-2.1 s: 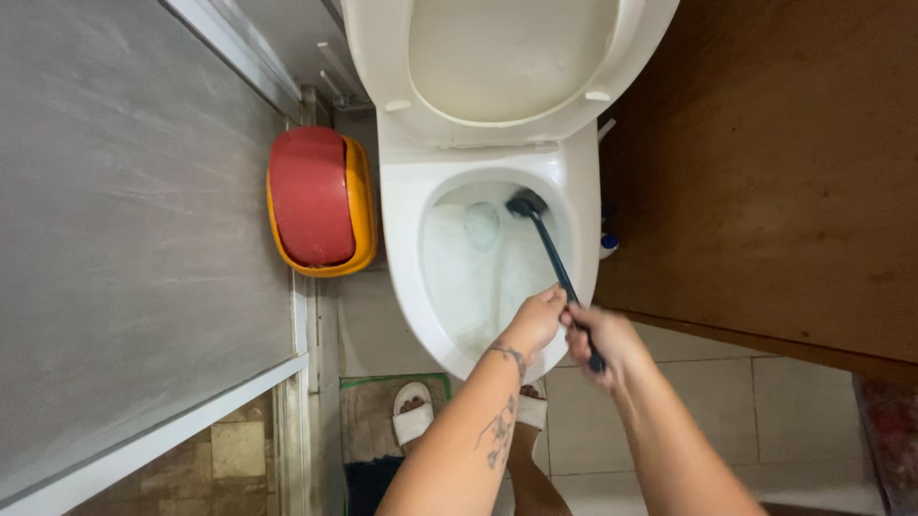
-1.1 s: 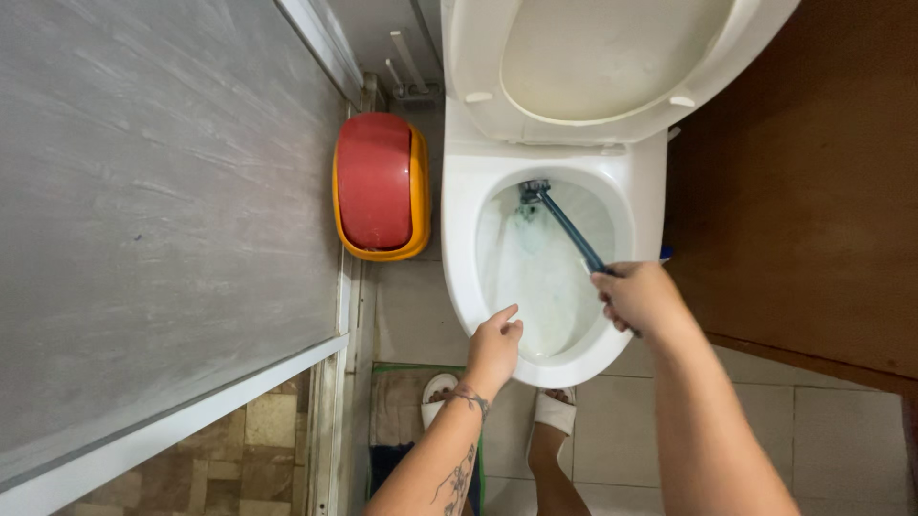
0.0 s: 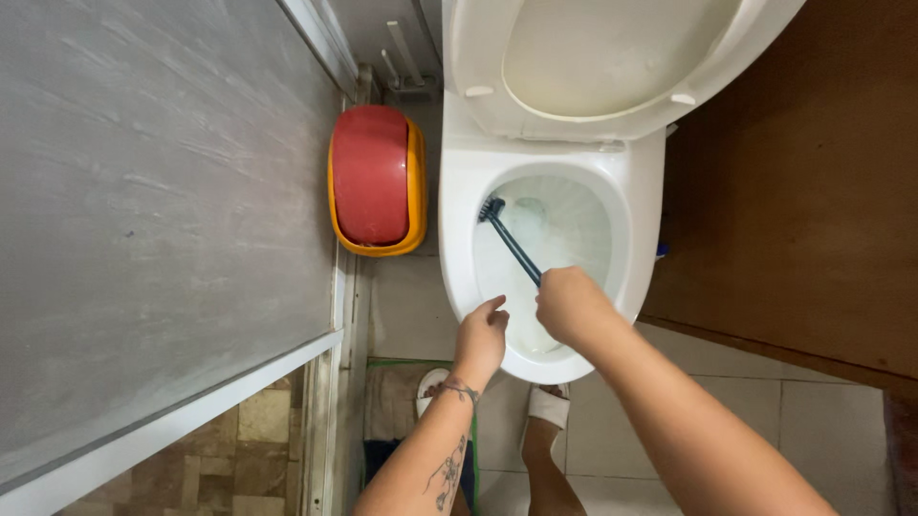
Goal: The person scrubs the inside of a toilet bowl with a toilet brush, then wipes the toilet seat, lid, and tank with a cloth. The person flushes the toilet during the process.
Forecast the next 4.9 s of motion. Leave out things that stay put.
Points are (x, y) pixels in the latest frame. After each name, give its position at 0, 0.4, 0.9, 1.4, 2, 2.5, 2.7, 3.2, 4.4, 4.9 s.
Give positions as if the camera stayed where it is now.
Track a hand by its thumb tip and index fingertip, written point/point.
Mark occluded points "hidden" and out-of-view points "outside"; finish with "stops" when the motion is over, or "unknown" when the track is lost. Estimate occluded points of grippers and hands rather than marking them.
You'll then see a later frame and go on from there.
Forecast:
dark teal toilet brush: (524, 259) (517, 262) (552, 249) (568, 257) (539, 262) (528, 264) (514, 267) (542, 246) (562, 254) (550, 314)
left hand: (502, 315)/(503, 301) (498, 316)/(498, 300) (495, 320)/(496, 303) (498, 313)/(497, 298) (500, 313)/(501, 298) (501, 312)/(502, 296) (501, 312)/(503, 299) (505, 321)/(505, 306) (491, 333)/(494, 319) (489, 350)/(490, 334)
right hand: (541, 300)/(552, 306) (546, 302)/(546, 304) (552, 273)/(564, 292) (580, 282)/(579, 294) (552, 293)/(560, 297) (537, 313)/(540, 315) (530, 301)/(534, 302) (537, 271)/(549, 288) (588, 286)/(589, 272) (614, 380)/(605, 356)

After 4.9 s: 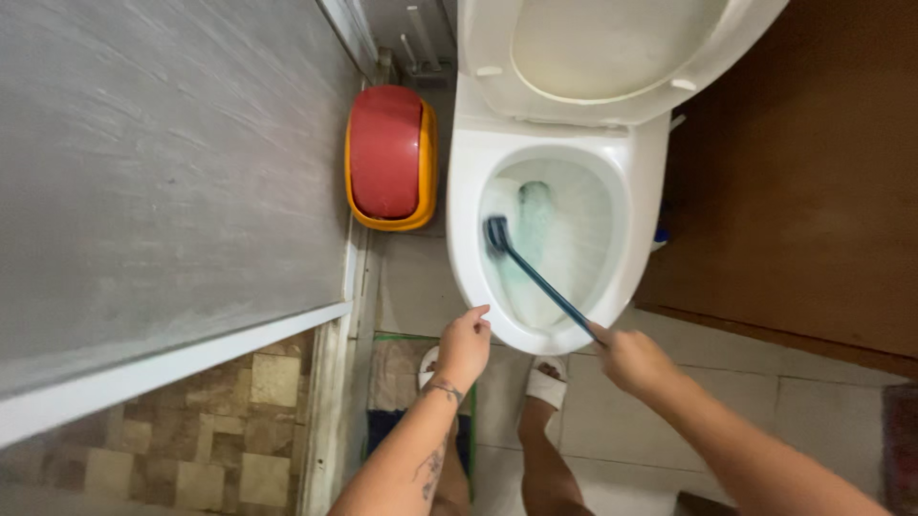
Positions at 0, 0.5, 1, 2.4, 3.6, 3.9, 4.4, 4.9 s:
dark teal toilet brush: (546, 288) (560, 306) (575, 301) (532, 341) (566, 299) (552, 302) (594, 302) (603, 293)
left hand: (486, 319)/(487, 305) (498, 333)/(497, 318) (506, 335)/(505, 319) (464, 308)/(467, 293) (445, 316)/(451, 300) (446, 316)/(452, 300) (446, 308)/(451, 292) (442, 309)/(446, 291)
right hand: (604, 351)/(597, 329) (647, 340)/(621, 326) (671, 325)/(650, 318) (589, 405)/(577, 392) (606, 367)/(612, 351) (611, 381)/(610, 358) (625, 393)/(619, 359) (639, 350)/(633, 317)

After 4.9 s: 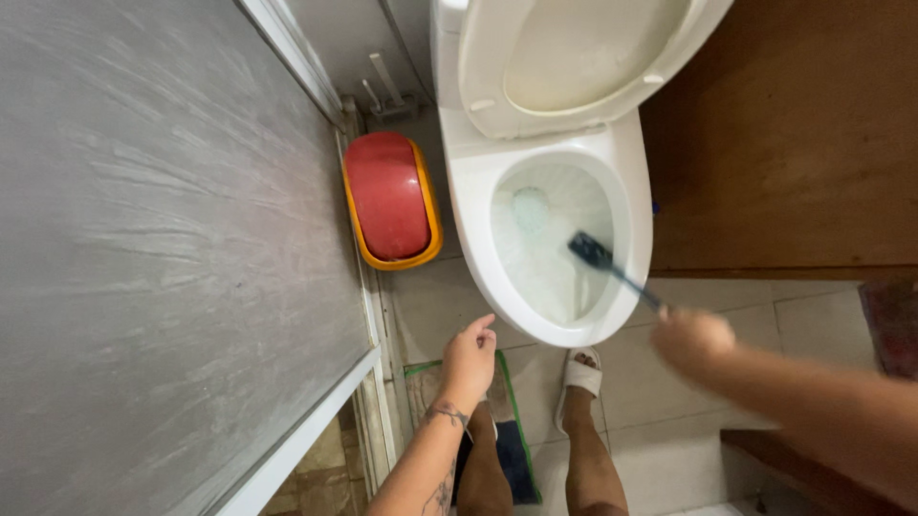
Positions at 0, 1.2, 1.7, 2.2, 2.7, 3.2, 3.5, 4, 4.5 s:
dark teal toilet brush: (634, 287) (582, 250) (572, 236) (580, 231) (569, 233) (581, 220) (578, 247) (537, 286) (552, 255)
left hand: (492, 334)/(490, 316) (536, 325)/(534, 311) (570, 319)/(569, 303) (560, 314)/(557, 301) (560, 321)/(560, 304) stops
right hand: (682, 333)/(666, 303) (618, 295)/(608, 279) (592, 263)/(586, 267) (613, 280)/(617, 279) (586, 260)/(582, 265) (626, 263)/(605, 236) (603, 298)/(599, 279) (574, 330)/(566, 305) (577, 320)/(574, 296)

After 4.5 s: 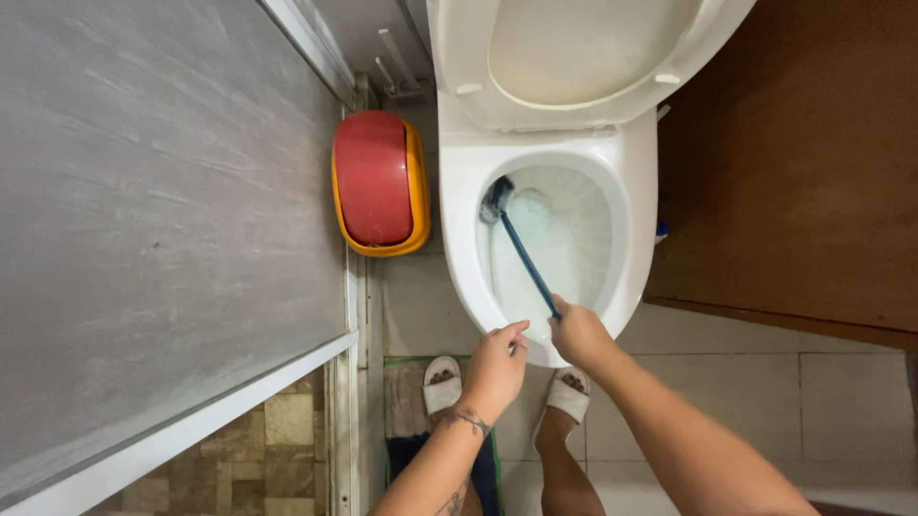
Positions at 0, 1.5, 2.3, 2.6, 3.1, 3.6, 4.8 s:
dark teal toilet brush: (529, 265) (554, 301) (584, 349) (643, 256) (570, 352) (571, 263) (656, 298)
left hand: (525, 339)/(527, 322) (529, 346)/(531, 328) (517, 349)/(517, 329) (510, 349)/(511, 329) (499, 350)/(501, 332) stops
right hand: (547, 338)/(549, 311) (597, 372)/(594, 370) (668, 395)/(646, 361) (690, 327)/(667, 295) (624, 409)/(616, 375) (612, 301)/(597, 301) (706, 348)/(701, 326)

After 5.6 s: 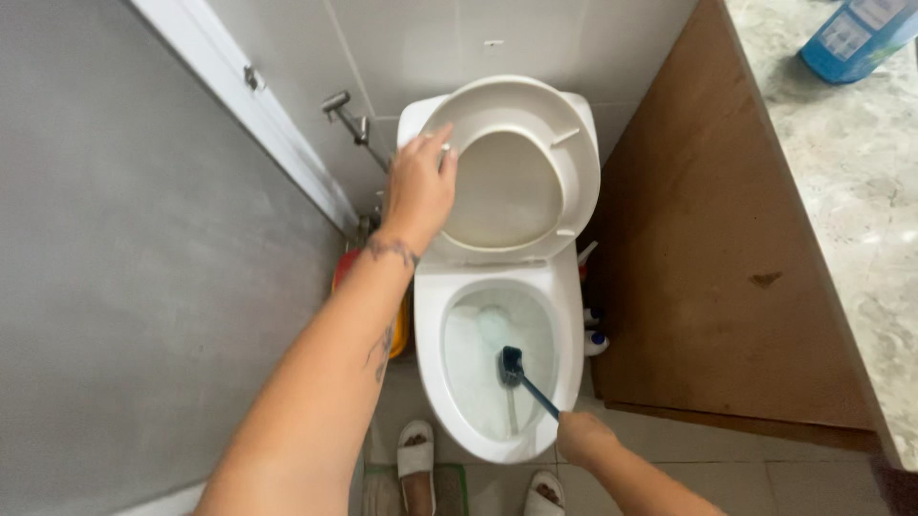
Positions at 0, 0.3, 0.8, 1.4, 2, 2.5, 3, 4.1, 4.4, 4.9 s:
dark teal toilet brush: (539, 397) (519, 382) (497, 374) (493, 345) (500, 341) (510, 358) (516, 361) (518, 359) (524, 363) (559, 374)
white toilet seat and lid: (505, 172) (505, 172) (502, 176) (501, 174) (505, 170) (503, 169) (506, 171) (519, 187) stops
left hand: (453, 150)/(449, 126) (426, 64)/(429, 62) (464, 140)/(485, 133) (475, 149)/(492, 137) (483, 144)/(497, 133) (475, 143)/(485, 133) (469, 143)/(476, 134) unknown
right hand: (570, 438)/(568, 432) (549, 422)/(544, 416) (517, 412)/(520, 417) (511, 380)/(506, 382) (516, 379)/(513, 378) (533, 400)/(528, 385) (540, 411)/(534, 389) (546, 396)/(545, 390) (563, 398)/(565, 403) (586, 419)/(582, 410)

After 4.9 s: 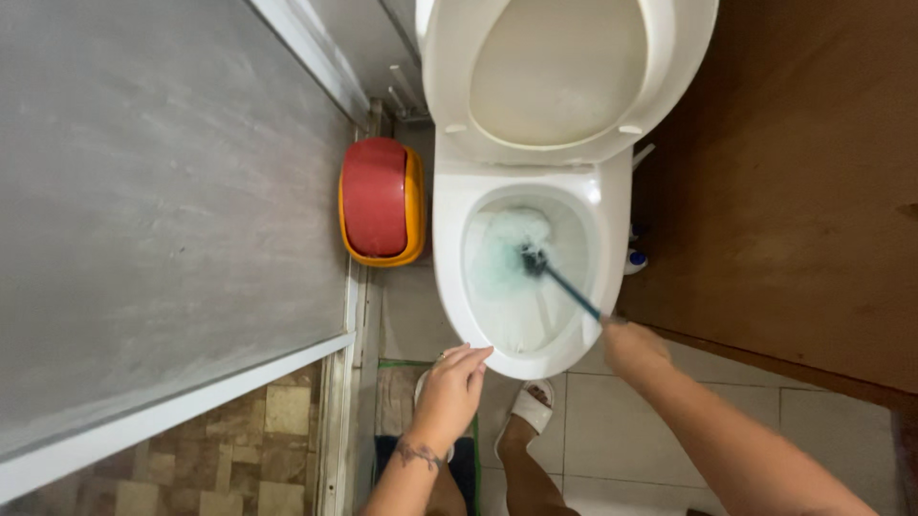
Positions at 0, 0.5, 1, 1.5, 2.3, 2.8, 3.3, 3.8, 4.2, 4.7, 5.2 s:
dark teal toilet brush: (575, 295) (562, 351) (543, 283) (561, 282) (565, 347) (555, 358) (559, 361) (561, 353) (572, 364) (558, 358) (565, 328)
left hand: (482, 364)/(489, 349) (461, 381)/(465, 366) (447, 384)/(450, 371) (434, 382)/(438, 370) (439, 404)/(445, 391) (445, 413)/(451, 398) (440, 418)/(444, 404) (459, 408)/(466, 392) (485, 406)/(491, 392) (571, 393)/(580, 352) (583, 332)/(570, 316)
right hand: (601, 344)/(595, 333) (612, 413)/(600, 385) (566, 324)/(563, 307) (582, 329)/(586, 326) (605, 429)/(605, 394) (591, 428)/(586, 389) (593, 431)/(590, 395) (597, 424)/(599, 391) (596, 419)/(601, 392) (596, 361)/(580, 372) (612, 344)/(605, 333)

